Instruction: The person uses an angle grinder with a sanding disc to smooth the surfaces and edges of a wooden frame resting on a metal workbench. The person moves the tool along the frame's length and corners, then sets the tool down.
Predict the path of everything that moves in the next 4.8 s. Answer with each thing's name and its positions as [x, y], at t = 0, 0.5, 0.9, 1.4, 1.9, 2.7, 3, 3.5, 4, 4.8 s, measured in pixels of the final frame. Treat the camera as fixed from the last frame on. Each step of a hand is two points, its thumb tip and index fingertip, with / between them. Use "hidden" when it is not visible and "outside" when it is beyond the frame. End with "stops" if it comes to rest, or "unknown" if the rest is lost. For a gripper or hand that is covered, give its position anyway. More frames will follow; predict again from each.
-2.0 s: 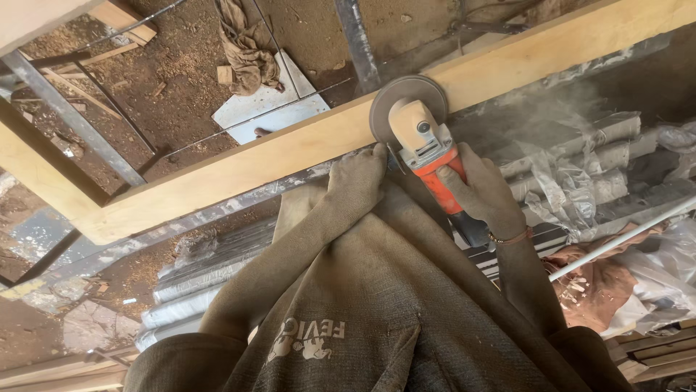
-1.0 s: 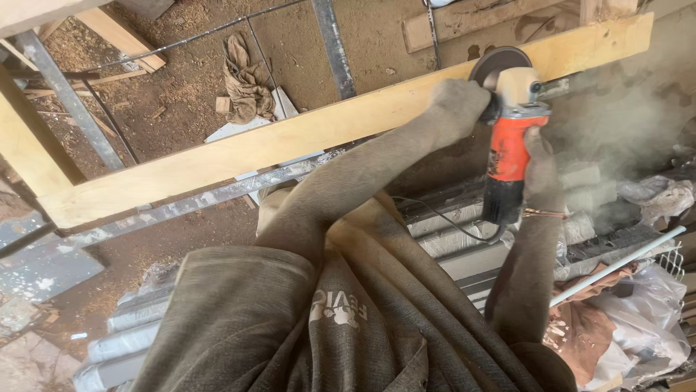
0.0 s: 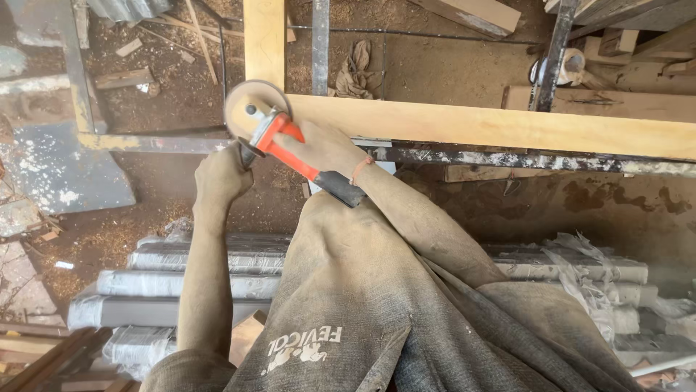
orange angle grinder with sanding disc: [281, 138] [459, 157] [549, 177] [590, 178] [622, 174] [684, 188] outside [669, 159] [533, 135] [553, 189]
left hand: [238, 168]/[242, 153] [401, 170]/[405, 154] [486, 179]/[492, 164] [526, 179]/[533, 162] [556, 172]/[563, 156] [624, 173]/[632, 161] [666, 171]/[672, 166] [628, 154]/[623, 134] [486, 140]/[486, 131] [502, 198]/[494, 185]
right hand: [277, 139]/[303, 140] [469, 161]/[482, 163] [567, 179]/[560, 177] [610, 181]/[608, 189] [647, 177]/[634, 188] outside/[688, 182] outside [695, 160]/[659, 155] [559, 139]/[544, 139] [576, 192]/[579, 199]

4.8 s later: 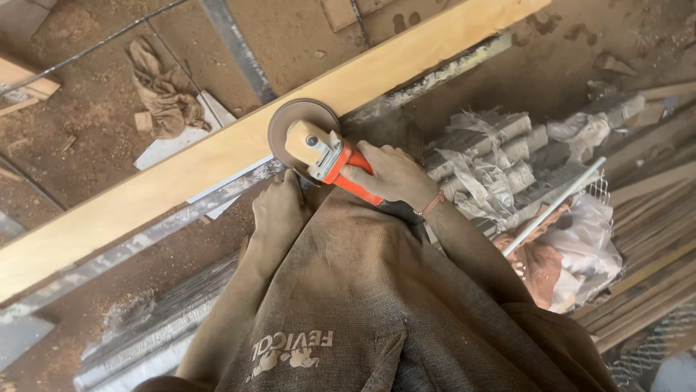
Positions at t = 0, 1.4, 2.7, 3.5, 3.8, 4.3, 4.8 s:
orange angle grinder with sanding disc: [339, 166] [457, 95] [530, 82] [544, 62] [575, 47] [548, 88] [491, 79]
left hand: [304, 195]/[291, 186] [406, 128]/[409, 107] [472, 109]/[469, 88] [480, 106]/[475, 88] [505, 95]/[502, 72] [487, 111]/[488, 94] [446, 118]/[436, 109]
right hand: [343, 170]/[365, 165] [483, 93]/[464, 92] [550, 76]/[536, 63] [560, 52]/[553, 49] [591, 36]/[577, 31] [568, 81]/[548, 73] [508, 71]/[506, 64]

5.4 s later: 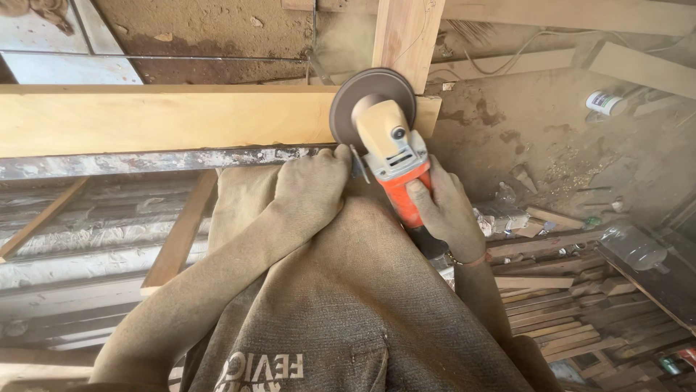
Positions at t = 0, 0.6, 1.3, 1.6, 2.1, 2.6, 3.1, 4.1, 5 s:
orange angle grinder with sanding disc: [401, 176] [463, 177] [407, 200] [418, 73] [416, 118] [403, 168] [414, 129] [397, 162] [296, 151]
left hand: [329, 181]/[331, 167] [402, 171]/[411, 150] [345, 191]/[353, 169] [340, 86]/[340, 70] [352, 116]/[358, 98] [340, 161]/[347, 145] [349, 120]/[355, 104] [332, 160]/[338, 148] [245, 157]/[237, 147]
right hand: [409, 177]/[411, 153] [478, 177]/[469, 165] [418, 185]/[406, 165] [437, 77]/[414, 81] [434, 118]/[423, 110] [417, 165]/[404, 149] [430, 131]/[413, 123] [411, 163]/[393, 151] [304, 167]/[312, 148]

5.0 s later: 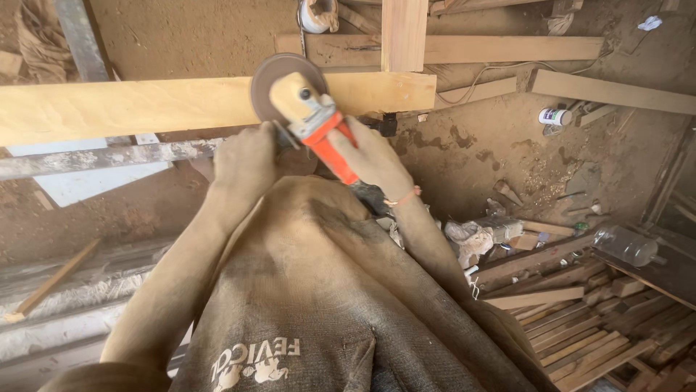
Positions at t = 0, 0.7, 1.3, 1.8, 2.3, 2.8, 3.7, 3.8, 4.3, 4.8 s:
orange angle grinder with sanding disc: [321, 132] [420, 115] [410, 136] [252, 131] [420, 152] [470, 194] [392, 114] [372, 107] [208, 82] [173, 126]
left hand: [275, 148]/[268, 140] [360, 140]/[362, 120] [361, 126]/[368, 118] [219, 151]/[208, 152] [357, 170]/[361, 147] [432, 176]/[447, 156] [105, 78]/[68, 31] outside [101, 138]/[44, 111] [130, 156]/[123, 148]
right hand: [332, 134]/[334, 127] [430, 111]/[422, 103] [426, 132]/[414, 127] [257, 129]/[274, 127] [430, 151]/[432, 135] [449, 204]/[468, 185] [378, 121]/[386, 101] [356, 118]/[361, 99] [196, 109]/[205, 53] [166, 158]/[185, 107]

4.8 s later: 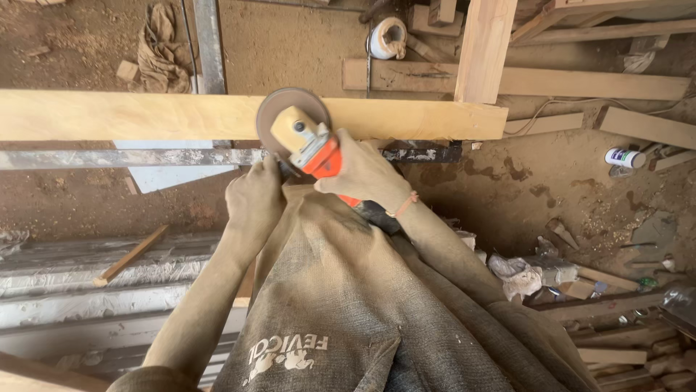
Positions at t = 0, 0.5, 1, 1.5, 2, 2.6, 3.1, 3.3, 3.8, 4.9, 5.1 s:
orange angle grinder with sanding disc: [320, 158] [436, 157] [512, 155] [581, 187] [491, 159] [260, 135] [118, 126] [72, 106] outside outside outside
left hand: [273, 179]/[269, 171] [377, 177]/[380, 159] [446, 162]/[455, 145] [504, 132]/[501, 90] [217, 142]/[164, 100] [178, 178]/[111, 141] [82, 161]/[73, 149] [49, 149]/[36, 136] outside outside outside
right hand: [321, 188]/[337, 144] [428, 183]/[448, 153] [500, 176]/[519, 139] [566, 193]/[567, 176] [479, 173]/[480, 150] [251, 150]/[246, 124] [122, 148]/[121, 125] [74, 133]/[71, 102] outside outside outside

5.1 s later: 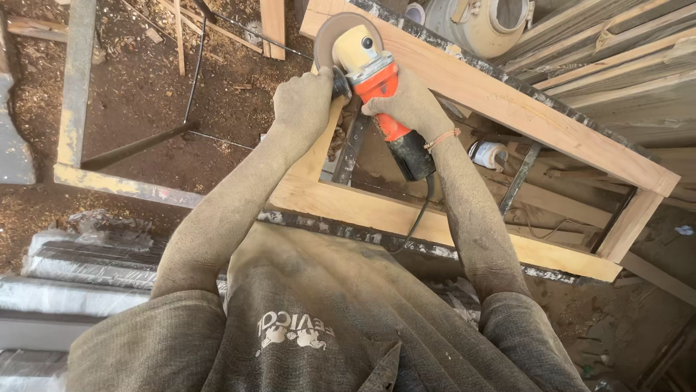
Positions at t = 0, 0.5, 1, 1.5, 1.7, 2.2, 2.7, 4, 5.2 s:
orange angle grinder with sanding disc: [375, 85] [428, 81] [417, 71] [394, 64] [378, 53] [495, 112] [583, 174] [332, 56] [595, 190]
left hand: [340, 100]/[321, 91] [369, 73]/[370, 70] [355, 62]/[361, 57] [331, 61]/[335, 53] [325, 63]/[325, 43] [435, 99]/[444, 88] [537, 149]/[540, 146] [275, 70]/[276, 55] [561, 163]/[560, 161]
right hand: [369, 113]/[382, 84] [413, 88]/[419, 75] [411, 68]/[415, 51] [385, 63]/[391, 44] [375, 55]/[388, 42] [510, 102]/[505, 94] [600, 169]/[587, 162] [341, 53]/[351, 54] [608, 192]/[588, 188]

